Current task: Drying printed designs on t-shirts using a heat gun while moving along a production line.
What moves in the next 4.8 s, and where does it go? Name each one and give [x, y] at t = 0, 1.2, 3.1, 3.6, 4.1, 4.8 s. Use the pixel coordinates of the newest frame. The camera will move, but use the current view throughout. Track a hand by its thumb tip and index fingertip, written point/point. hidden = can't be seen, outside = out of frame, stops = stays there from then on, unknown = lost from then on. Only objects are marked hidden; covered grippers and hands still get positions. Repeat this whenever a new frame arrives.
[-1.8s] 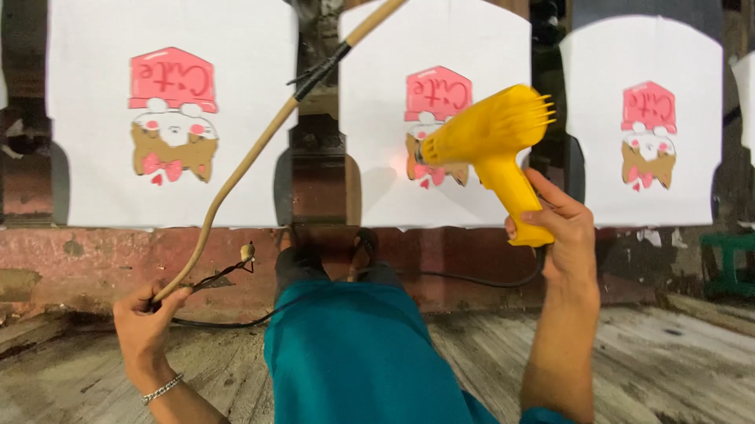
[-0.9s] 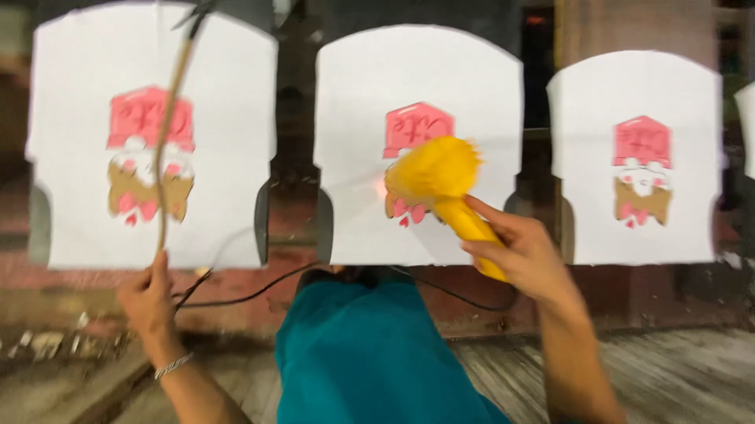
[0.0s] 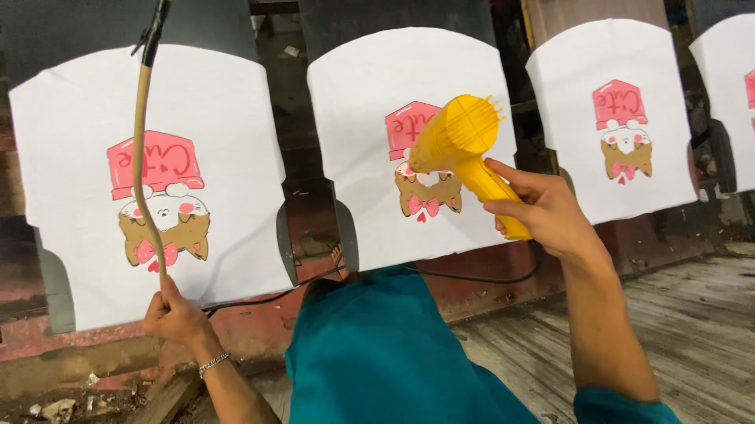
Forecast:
yellow heat gun: [462, 147] [489, 137] [520, 88] [507, 66] [467, 51] [412, 86]
tan and black power cable: [139, 159] [132, 179] hidden hidden hidden outside
left hand: [164, 279]/[184, 312] [158, 302]/[166, 332] unknown
right hand: [487, 208]/[485, 160] [509, 194]/[507, 151] [566, 131]/[548, 95] [551, 111]/[531, 74] [513, 95]/[492, 55] [464, 126]/[443, 87]

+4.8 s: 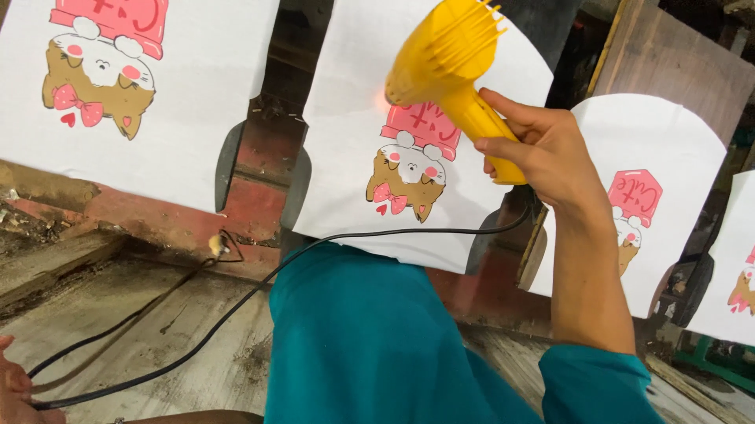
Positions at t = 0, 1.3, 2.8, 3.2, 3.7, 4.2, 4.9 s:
yellow heat gun: [448, 71] [432, 166] [445, 254] [458, 237] [487, 252] [501, 227] [506, 196]
tan and black power cable: [106, 339] [51, 287] [5, 77] outside [42, 234] [49, 232] [30, 228]
left hand: [15, 351]/[17, 344] outside outside outside outside outside outside
right hand: [479, 145]/[482, 89] [451, 243]/[459, 196] [454, 323]/[468, 278] [459, 311]/[475, 271] [479, 319]/[501, 280] [484, 300]/[507, 262] [487, 261]/[512, 229]

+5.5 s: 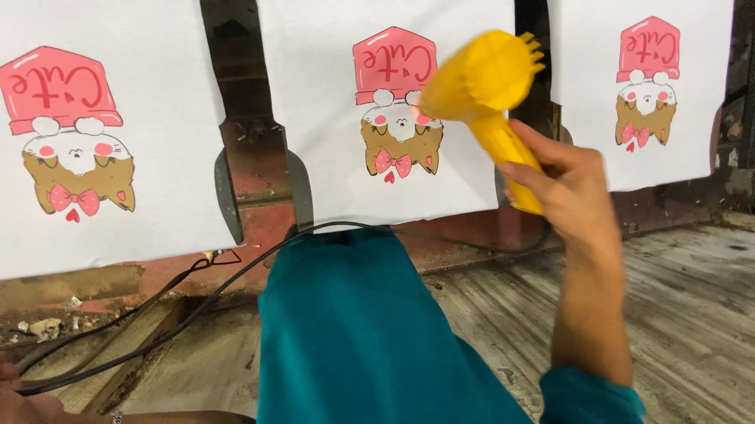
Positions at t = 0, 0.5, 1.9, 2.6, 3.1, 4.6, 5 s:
yellow heat gun: [486, 91] [468, 93] outside outside outside outside outside
tan and black power cable: [106, 336] [121, 343] outside outside outside outside outside
left hand: outside/[11, 368] [23, 379]/[25, 357] outside outside outside outside outside
right hand: [500, 166]/[512, 122] [503, 169]/[503, 124] outside outside outside outside outside

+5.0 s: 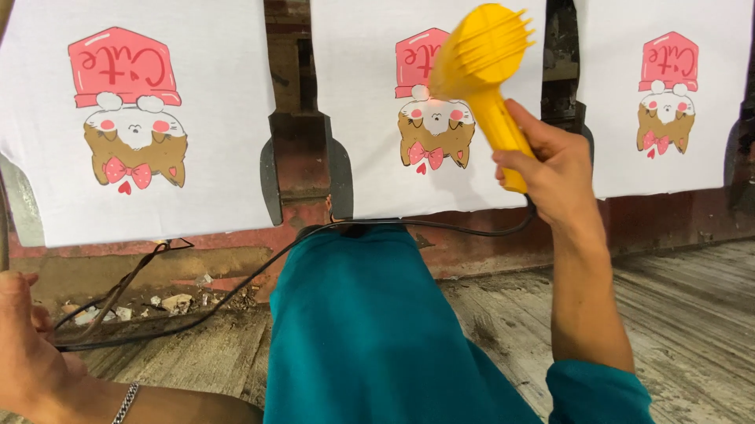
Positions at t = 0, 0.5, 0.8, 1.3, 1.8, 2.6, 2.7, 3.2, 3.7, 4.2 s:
yellow heat gun: [481, 65] [499, 80] [511, 80] [539, 92] [516, 124] [545, 127] [547, 159] [513, 156] [480, 174] [454, 121]
tan and black power cable: [108, 309] [4, 224] [7, 211] [25, 190] [32, 193] [151, 269] [144, 266] [148, 272] [30, 182] [103, 48]
left hand: [18, 276]/[27, 282] [17, 269]/[43, 282] [16, 262]/[45, 274] [30, 240]/[50, 264] [38, 227]/[56, 250] [54, 213]/[60, 219] [47, 217]/[66, 237] [58, 222]/[74, 232] [40, 240]/[60, 267] [57, 252]/[78, 265]
right hand: [495, 155]/[506, 102] [515, 164]/[525, 113] [525, 164]/[534, 114] [539, 175]/[556, 128] [529, 206]/[541, 159] [551, 208]/[566, 162] [556, 238]/[570, 192] [530, 234]/[539, 189] [517, 247]/[517, 202] [494, 187]/[497, 150]

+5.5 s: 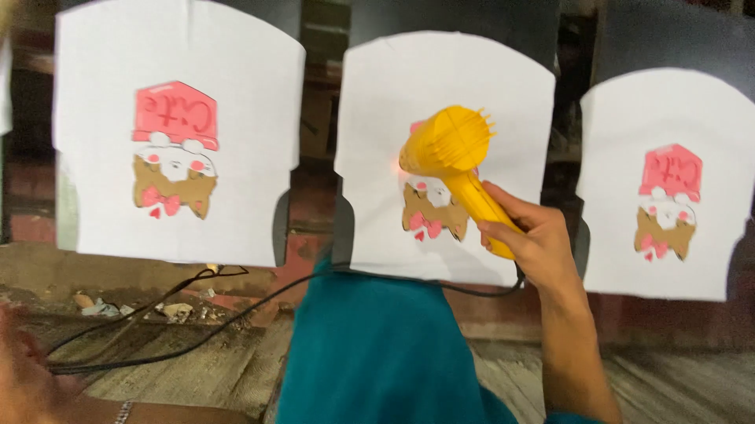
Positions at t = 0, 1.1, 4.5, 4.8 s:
yellow heat gun: [451, 153] [486, 141] [511, 168] [371, 161]
tan and black power cable: [130, 324] [95, 128] outside outside
left hand: [2, 307]/[18, 306] [43, 325]/[64, 337] outside outside
right hand: [479, 224]/[483, 184] [516, 205]/[519, 167] [524, 240]/[541, 203] [391, 255]/[380, 216]

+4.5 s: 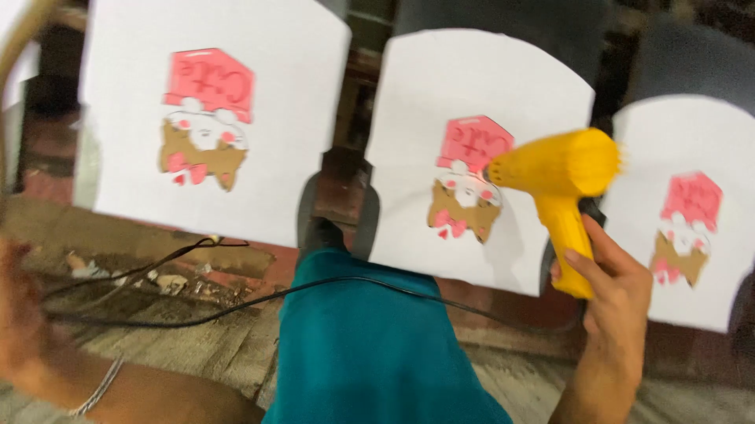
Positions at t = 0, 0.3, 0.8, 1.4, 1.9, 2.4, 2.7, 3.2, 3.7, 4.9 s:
yellow heat gun: [559, 179] [422, 154] [185, 140] [103, 148] [106, 153] [109, 132] [114, 109] [96, 100] [122, 61] [168, 114]
tan and black power cable: [18, 53] outside outside outside outside outside outside outside outside outside
left hand: [6, 231]/[22, 244] outside outside outside outside outside outside outside outside outside
right hand: [565, 252]/[583, 217] [434, 251]/[421, 211] [173, 223]/[217, 166] [87, 243]/[121, 180] [91, 239]/[128, 183] [93, 222]/[129, 164] [98, 204]/[136, 148] [86, 185]/[132, 130] [115, 164]/[156, 113] [140, 197]/[193, 153]

